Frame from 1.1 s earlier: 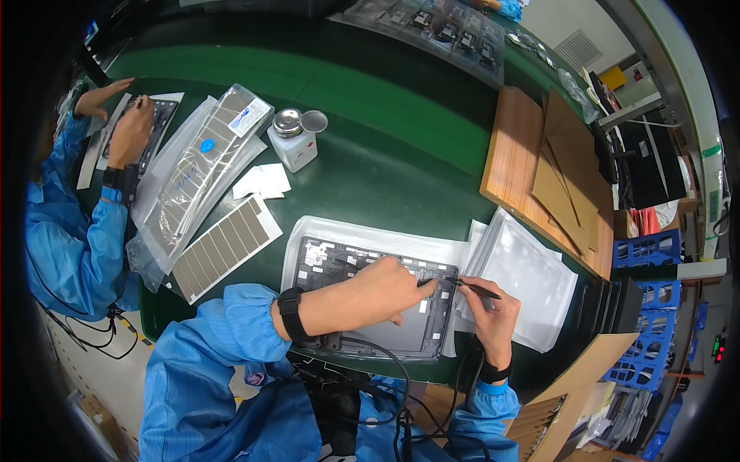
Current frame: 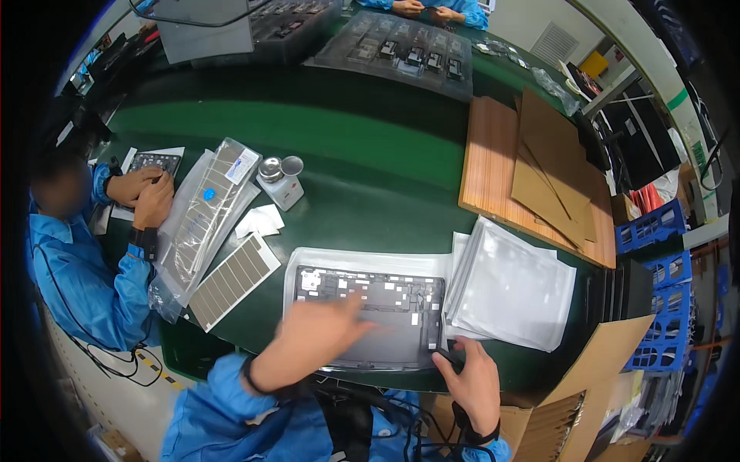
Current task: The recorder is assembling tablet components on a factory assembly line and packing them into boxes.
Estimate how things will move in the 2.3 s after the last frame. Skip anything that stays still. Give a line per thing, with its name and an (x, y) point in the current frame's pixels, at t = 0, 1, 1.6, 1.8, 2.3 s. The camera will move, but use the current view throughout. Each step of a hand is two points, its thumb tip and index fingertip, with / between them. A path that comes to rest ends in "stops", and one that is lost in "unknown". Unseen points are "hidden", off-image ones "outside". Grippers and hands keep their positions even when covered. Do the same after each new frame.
dark tablet chassis on white foam sleeve: (368, 314) (415, 200) (384, 119) (355, 113) (355, 113)
black tweezers: (450, 358) (526, 219) (476, 212) (458, 210) (548, 311)
left hand: (368, 329)/(358, 292) (294, 319)/(284, 309) (297, 322)/(288, 312) (296, 317)/(289, 316) (463, 264)/(436, 258)
right hand: (435, 357)/(462, 341) (500, 218)/(500, 217) (437, 136)/(439, 136) (454, 213)/(453, 208) (546, 313)/(552, 307)

